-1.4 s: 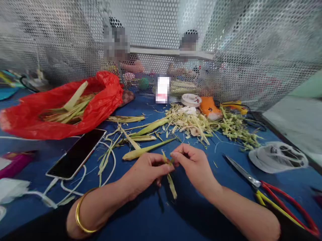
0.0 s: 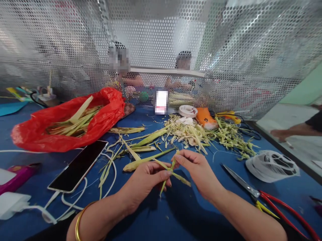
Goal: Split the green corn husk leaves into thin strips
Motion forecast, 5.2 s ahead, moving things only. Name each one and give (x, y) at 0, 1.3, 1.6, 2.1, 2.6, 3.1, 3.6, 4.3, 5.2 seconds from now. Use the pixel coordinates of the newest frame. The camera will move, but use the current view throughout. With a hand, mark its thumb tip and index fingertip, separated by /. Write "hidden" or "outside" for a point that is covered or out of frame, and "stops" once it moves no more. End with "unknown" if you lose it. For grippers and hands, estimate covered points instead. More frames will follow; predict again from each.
knotted green husk strips: (170, 171) (172, 168) (171, 168) (170, 168) (170, 168) (167, 162) (168, 172) (171, 178) (163, 168)
left hand: (174, 170)/(173, 171) (168, 168)/(162, 171) (170, 170)/(165, 168) (169, 168)/(167, 173) (170, 168)/(169, 172) (166, 159)/(165, 166) (173, 173)/(173, 179) (178, 183)/(175, 191) (169, 165)/(165, 166)
right hand: (174, 156)/(176, 166) (172, 162)/(176, 168) (173, 162)/(174, 168) (168, 170)/(168, 168) (169, 170)/(169, 167) (172, 159)/(173, 161) (172, 165)/(173, 171) (170, 168)/(174, 176) (170, 170)/(170, 178)

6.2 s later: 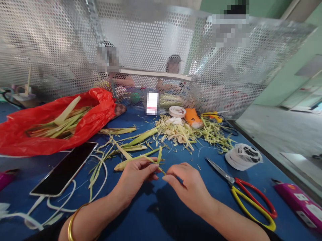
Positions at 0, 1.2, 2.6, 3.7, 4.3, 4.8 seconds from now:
knotted green husk strips: (157, 166) (162, 172) (159, 165) (168, 173) stops
thin pale husk strip: hidden hidden hidden (183, 141) (191, 143) (197, 142)
left hand: (161, 165)/(160, 167) (164, 174)/(164, 175) (161, 169)/(164, 160) (176, 137)/(180, 130) (180, 145)/(180, 151) (167, 127)/(168, 132)
right hand: (166, 173)/(167, 179) (169, 172)/(167, 180) (188, 149)/(185, 145) (194, 145)/(196, 146) (189, 144)/(187, 147) (193, 142)/(191, 144)

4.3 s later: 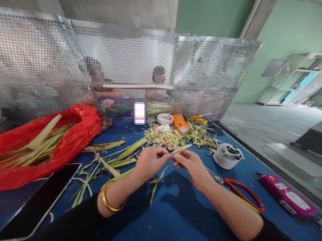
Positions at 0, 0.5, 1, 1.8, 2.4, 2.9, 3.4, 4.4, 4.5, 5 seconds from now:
thin pale husk strip: (179, 150) (185, 148) (188, 147) stops
wide yellow-green husk leaf: hidden hidden hidden hidden (123, 114) (119, 115) (114, 117) (164, 148) (163, 148) (163, 152)
left hand: (168, 154)/(168, 160) (152, 138)/(155, 143) unknown
right hand: (175, 153)/(174, 155) (179, 150)/(178, 152) (171, 160)/(171, 158) (169, 165)/(169, 162) (172, 161)/(172, 159) (171, 163)/(171, 161) (174, 160)/(174, 157) (162, 146)/(164, 150) (162, 146)/(163, 151) (161, 149)/(163, 153)

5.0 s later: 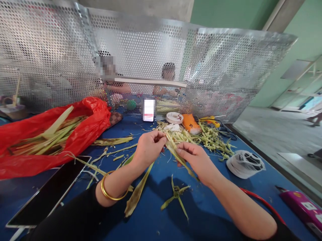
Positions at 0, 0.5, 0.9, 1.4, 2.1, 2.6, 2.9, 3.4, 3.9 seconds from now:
wide yellow-green husk leaf: (176, 153) (176, 150) (176, 148) (177, 148) (165, 143) (169, 148) stops
scissors with red and yellow handles: (243, 191) (243, 191) (243, 191) (243, 191) (243, 191) (236, 190) (236, 189) (205, 172) (193, 162)
left hand: (165, 140)/(167, 140) (164, 138)/(165, 140) (169, 145)/(171, 145) (165, 142)/(168, 140) (167, 139)/(167, 143) (171, 144)/(172, 147) (171, 144)/(170, 148) (172, 144)/(169, 151) (174, 147)/(172, 151)
right hand: (175, 150)/(176, 155) (181, 155)/(178, 157) (185, 151)/(186, 156) (188, 152)/(191, 158) (177, 162)/(176, 165) (258, 213)/(247, 196) (260, 207)/(246, 182) (201, 188)/(196, 166) (187, 169)/(186, 165)

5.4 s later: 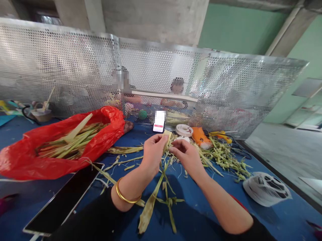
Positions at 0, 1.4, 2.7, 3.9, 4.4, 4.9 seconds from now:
wide yellow-green husk leaf: (167, 139) (177, 146) (244, 129) (189, 143) (190, 139) (192, 140)
narrow yellowish husk piece: hidden hidden (141, 131) (144, 139) stops
left hand: (171, 136)/(169, 141) (181, 144)/(178, 152) (141, 126)/(141, 131) (185, 149)/(187, 150) (182, 151)/(186, 149) (184, 155)/(189, 148)
right hand: (169, 149)/(171, 146) (176, 148)/(179, 152) (246, 126)/(248, 129) (190, 140)/(191, 141) (183, 143)/(184, 143) (183, 147)/(184, 141)

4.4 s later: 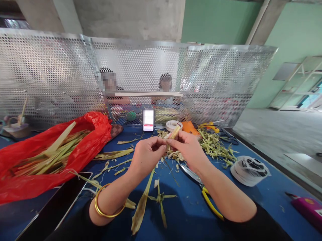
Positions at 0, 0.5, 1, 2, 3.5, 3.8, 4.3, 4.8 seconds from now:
wide yellow-green husk leaf: (173, 135) (175, 136) (174, 135) (177, 136) (173, 135) (171, 137) (163, 143) (164, 129)
left hand: (166, 148)/(169, 146) (168, 152)/(173, 145) (165, 147)/(170, 141) (172, 150)/(169, 153) (168, 144)/(168, 149) (167, 146)/(166, 149) (164, 147)/(162, 152) (166, 142)/(164, 144)
right hand: (167, 140)/(168, 141) (168, 144)/(169, 138) (172, 139)/(171, 138) (170, 139)/(169, 139) (169, 140)/(168, 137) (176, 137)/(175, 128) (171, 142)/(165, 143) (173, 136)/(172, 142)

